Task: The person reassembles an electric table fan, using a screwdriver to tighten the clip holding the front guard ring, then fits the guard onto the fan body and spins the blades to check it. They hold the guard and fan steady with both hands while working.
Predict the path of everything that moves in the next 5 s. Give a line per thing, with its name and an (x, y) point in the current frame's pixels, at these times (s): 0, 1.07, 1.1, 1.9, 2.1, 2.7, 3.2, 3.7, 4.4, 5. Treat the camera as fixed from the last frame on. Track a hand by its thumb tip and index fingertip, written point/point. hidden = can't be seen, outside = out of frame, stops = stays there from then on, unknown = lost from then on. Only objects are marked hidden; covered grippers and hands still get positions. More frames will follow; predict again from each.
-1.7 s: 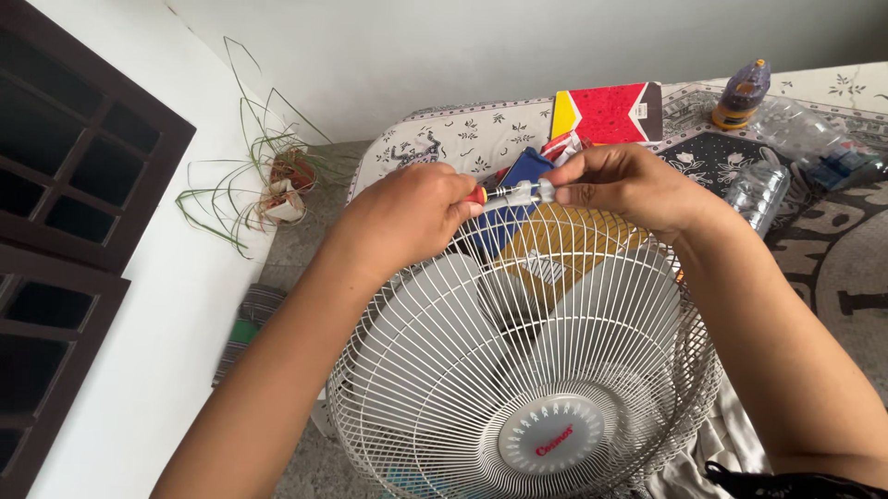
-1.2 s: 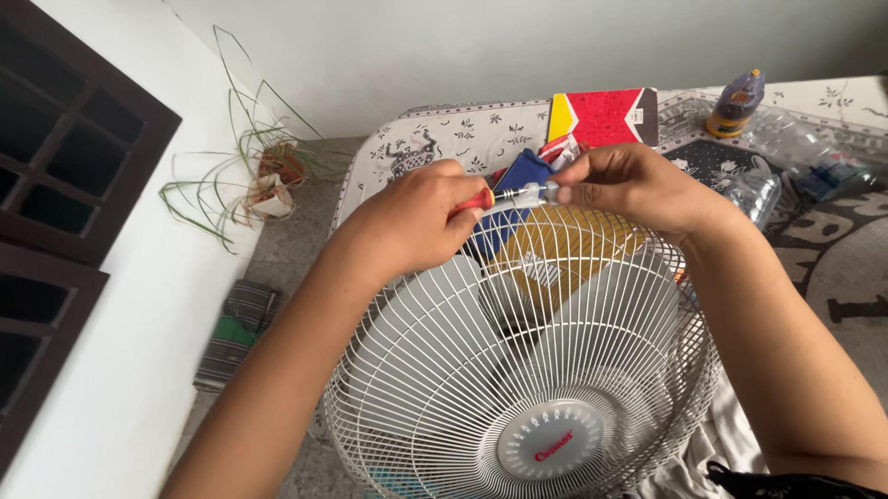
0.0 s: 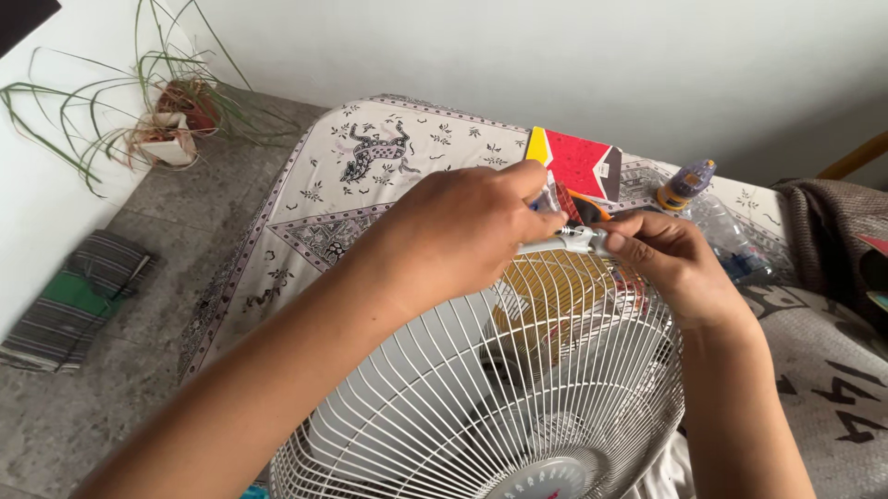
red and yellow screwdriver: (555, 230) (540, 236) (540, 237) (542, 234) (548, 237) (530, 231) (543, 224) (528, 221) (483, 220) (482, 236)
white wire front fan guard: (493, 402) (500, 405) (500, 405) (501, 409) (500, 413) (492, 405) (500, 400) (499, 411) (473, 411) (475, 441)
grey plastic guard ring with clip: (588, 240) (583, 247) (583, 247) (578, 241) (576, 236) (566, 219) (572, 215) (578, 227) (553, 220) (584, 251)
left hand: (521, 239)/(548, 225) (523, 243)/(513, 238) (522, 243)/(512, 235) (534, 237)/(521, 232) (537, 244)/(524, 231) (523, 237)/(503, 247) (517, 234)/(527, 230) (540, 238)/(532, 226) (486, 244)/(499, 212) (489, 272)/(478, 240)
right hand: (616, 239)/(606, 241) (608, 251)/(603, 245) (609, 252)/(604, 244) (606, 247)/(601, 238) (602, 240)/(594, 236) (592, 224)/(584, 223) (594, 221)/(590, 223) (602, 224)/(594, 223) (573, 221)/(569, 214) (599, 263)/(590, 256)

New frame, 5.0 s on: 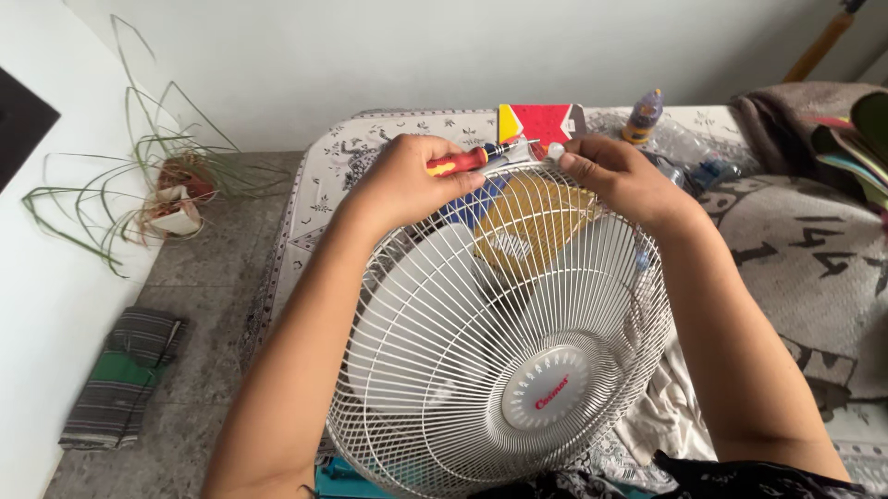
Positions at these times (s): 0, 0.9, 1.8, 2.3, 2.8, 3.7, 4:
red and yellow screwdriver: (469, 159) (466, 143) (440, 139) (436, 136) (427, 140) (411, 159) (428, 128)
white wire front fan guard: (506, 333) (491, 313) (491, 302) (493, 299) (502, 292) (496, 290) (494, 292)
grey plastic guard ring with clip: (552, 152) (538, 146) (577, 158) (559, 136) (563, 136) (542, 127) (533, 130)
left hand: (481, 183)/(467, 167) (469, 164)/(458, 148) (452, 156)/(438, 145) (448, 153)/(434, 147) (438, 154)/(422, 142) (420, 175)/(403, 161) (441, 141)/(423, 134)
right hand: (567, 161)/(562, 165) (546, 148)/(547, 148) (574, 163)/(575, 176) (551, 143)/(555, 157) (560, 142)/(563, 157) (542, 134)/(550, 137) (544, 141)/(537, 143)

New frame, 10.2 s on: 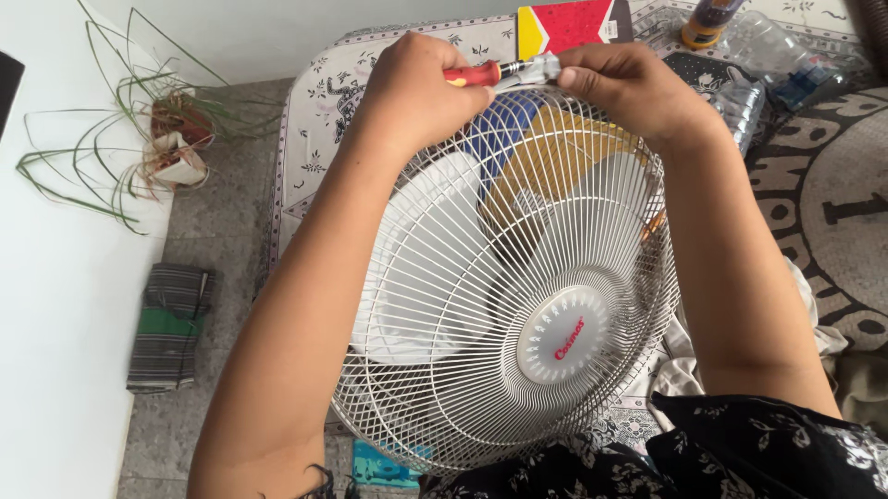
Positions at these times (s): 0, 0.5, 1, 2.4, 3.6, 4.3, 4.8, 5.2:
red and yellow screwdriver: (484, 73) (482, 75) (477, 78) (457, 69) (484, 76) (490, 78) (497, 73) (493, 84)
white wire front fan guard: (513, 284) (512, 288) (510, 288) (490, 278) (508, 287) (512, 291) (525, 287) (519, 293)
grey plastic guard ring with clip: (544, 67) (544, 70) (536, 75) (530, 65) (547, 75) (553, 76) (562, 84) (555, 90)
left hand: (488, 98)/(470, 84) (482, 83)/(466, 75) (482, 99)/(465, 82) (468, 93)/(456, 79) (483, 81)/(475, 83) (496, 80)/(489, 81) (499, 77)/(487, 88) (497, 88)/(492, 93)
right hand: (564, 81)/(549, 77) (562, 76)/(542, 75) (553, 87)/(541, 91) (571, 84)/(548, 67) (566, 82)/(546, 68) (572, 83)/(559, 73) (584, 86)/(574, 76) (579, 90)/(565, 84)

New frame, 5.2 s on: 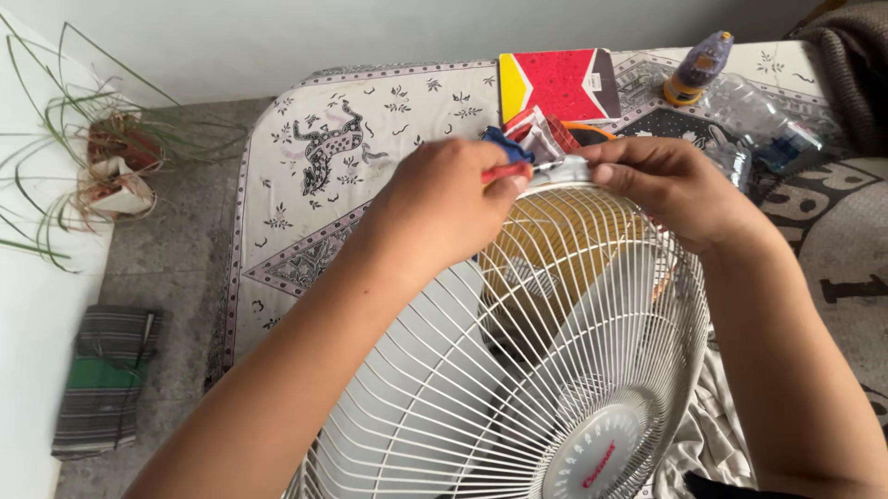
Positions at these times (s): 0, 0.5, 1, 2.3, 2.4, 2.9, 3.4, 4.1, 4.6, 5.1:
red and yellow screwdriver: (516, 172) (510, 172) (517, 174) (527, 176) (529, 178) (569, 243) (552, 310) (583, 427) (612, 469) (627, 490)
white wire front fan guard: (524, 371) (556, 369) (555, 372) (581, 370) (582, 369) (471, 382) stops
grey plastic guard ring with clip: (573, 169) (577, 173) (582, 176) (605, 178) (609, 181) (648, 241) (641, 298) (704, 366) (723, 381) (739, 390)
left hand: (522, 179)/(512, 180) (525, 181)/(512, 172) (534, 180)/(515, 176) (542, 190)/(535, 167) (543, 195)/(536, 169) (579, 271)/(563, 243) (570, 345)/(540, 317) (567, 492)/(567, 392) outside/(563, 485) outside
right hand: (602, 174)/(583, 162) (599, 184)/(580, 166) (603, 187)/(586, 168) (622, 194)/(603, 169) (625, 197)/(604, 170) (648, 274)/(631, 227) (654, 327)/(629, 274) (682, 392)/(689, 331) (708, 414)/(711, 347) (726, 422)/(728, 357)

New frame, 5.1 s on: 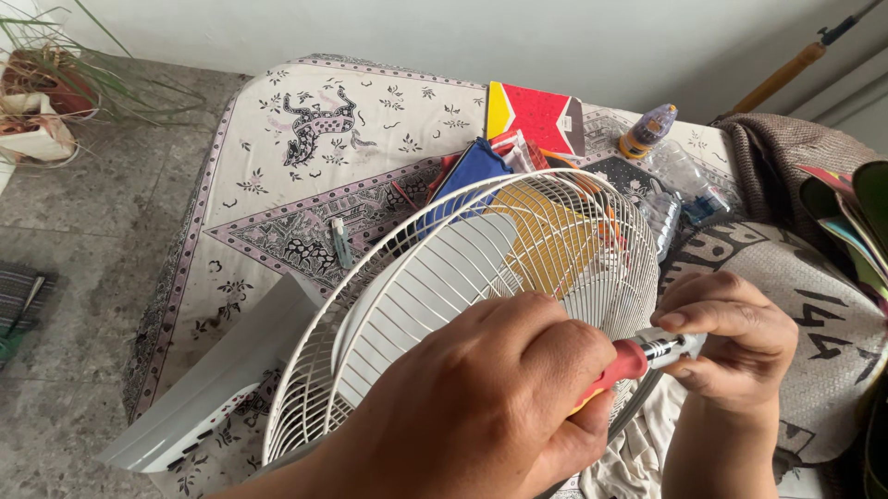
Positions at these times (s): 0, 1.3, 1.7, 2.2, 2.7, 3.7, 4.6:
red and yellow screwdriver: (624, 360) (617, 354) (617, 351) (618, 348) (613, 330) (612, 333) (608, 327)
grey plastic guard ring with clip: (677, 345) (676, 344) (677, 343) (678, 340) (670, 326) (655, 312) (648, 312)
left hand: (597, 419)/(582, 380) (600, 388)/(579, 355) (600, 388)/(578, 356) (602, 377)/(578, 349) (576, 371)/(577, 339) (586, 358)/(569, 338) (589, 351)/(580, 321)
right hand: (666, 369)/(671, 320) (662, 369)/(671, 317) (663, 369)/(672, 317) (663, 366)/(669, 314) (652, 347)/(658, 299) (630, 334)/(638, 289) (626, 334)/(636, 287)

